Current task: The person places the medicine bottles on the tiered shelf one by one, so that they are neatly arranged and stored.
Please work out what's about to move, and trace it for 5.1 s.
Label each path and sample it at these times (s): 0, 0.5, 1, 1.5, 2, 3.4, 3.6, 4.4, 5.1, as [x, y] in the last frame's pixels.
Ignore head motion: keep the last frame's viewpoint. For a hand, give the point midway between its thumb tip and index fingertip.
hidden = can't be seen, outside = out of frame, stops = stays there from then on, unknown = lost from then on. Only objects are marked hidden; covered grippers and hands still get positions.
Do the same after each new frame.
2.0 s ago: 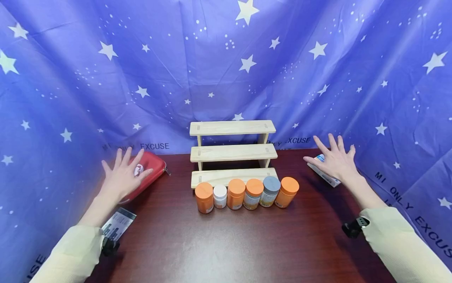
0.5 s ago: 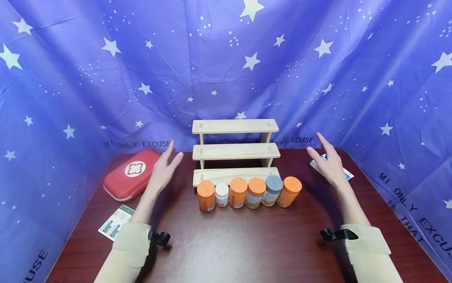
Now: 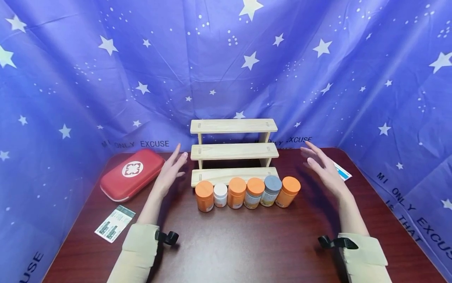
orange medicine bottle: [287, 192] [287, 192] [287, 192] [287, 192] [287, 192] [290, 190] [294, 187] [302, 162] [289, 131]
left hand: [185, 148] [192, 150] [196, 151] stops
right hand: [312, 152] [305, 164] [301, 171] [299, 176] [296, 183] [296, 187] [299, 183] [308, 157] [293, 124]

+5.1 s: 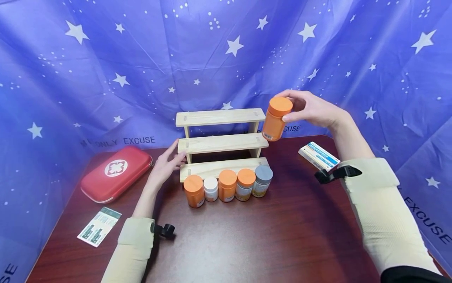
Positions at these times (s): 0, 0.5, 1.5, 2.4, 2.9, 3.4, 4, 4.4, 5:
orange medicine bottle: [277, 119] [256, 100] [226, 81] [202, 92] [199, 100] stops
right hand: [281, 111] [259, 88] [227, 70] [201, 82] [198, 89] [196, 92] [197, 94] [204, 97] [221, 100]

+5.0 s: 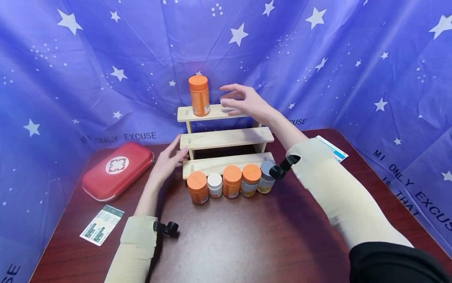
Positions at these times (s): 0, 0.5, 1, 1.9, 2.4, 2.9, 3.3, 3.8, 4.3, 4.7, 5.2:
gray-capped medicine bottle: [267, 178] [267, 178] [267, 178] [267, 178] [267, 178] [268, 178] [268, 178] [268, 178] [272, 172] [275, 167] [275, 156]
right hand: [224, 94] [249, 105] [270, 125] [272, 165] [270, 173] [270, 175] [270, 174] [272, 173] [276, 166] [280, 160] [281, 148]

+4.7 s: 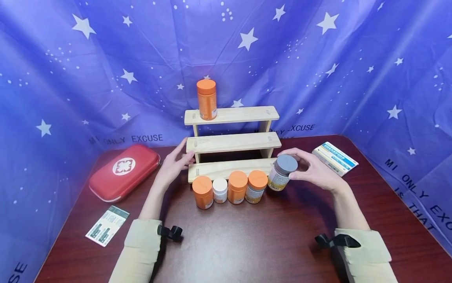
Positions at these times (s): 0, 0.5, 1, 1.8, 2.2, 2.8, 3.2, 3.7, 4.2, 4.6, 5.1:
gray-capped medicine bottle: [282, 173] [282, 162] [277, 143] [260, 118] [247, 106] [240, 97] [237, 96] [232, 98] stops
right hand: [288, 166] [289, 153] [283, 133] [263, 104] [250, 91] [241, 82] [238, 82] [233, 83] [233, 85] [234, 89] [241, 93]

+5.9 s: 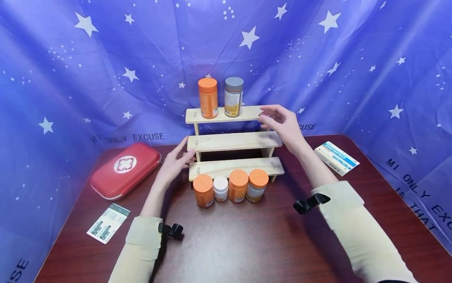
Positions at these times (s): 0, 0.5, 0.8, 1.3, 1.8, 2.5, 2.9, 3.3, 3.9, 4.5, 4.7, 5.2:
orange-capped bottle with gray and yellow label: [256, 186] [256, 186] [256, 186] [256, 186] [256, 186] [257, 185] [257, 185] [257, 184] [261, 177] [266, 168] [270, 163] [273, 145]
right hand: [264, 112] [268, 136] [269, 146] [269, 156] [265, 172] [260, 182] [260, 182] [261, 180] [265, 170] [272, 160] [275, 155] [279, 136]

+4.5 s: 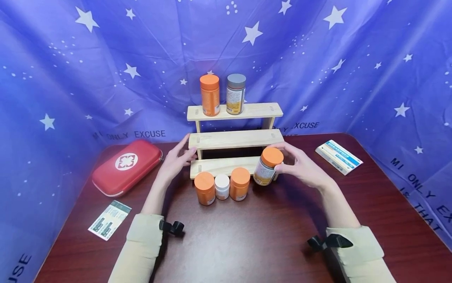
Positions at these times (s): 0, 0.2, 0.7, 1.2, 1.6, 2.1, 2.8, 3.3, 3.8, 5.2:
orange-capped bottle with gray and yellow label: [268, 167] [272, 161] [276, 143] [276, 122] [273, 103] [270, 88] [269, 87] [265, 90] [262, 92] [261, 93]
right hand: [275, 158] [278, 153] [282, 134] [282, 111] [279, 90] [274, 73] [274, 73] [269, 75] [265, 78] [266, 83]

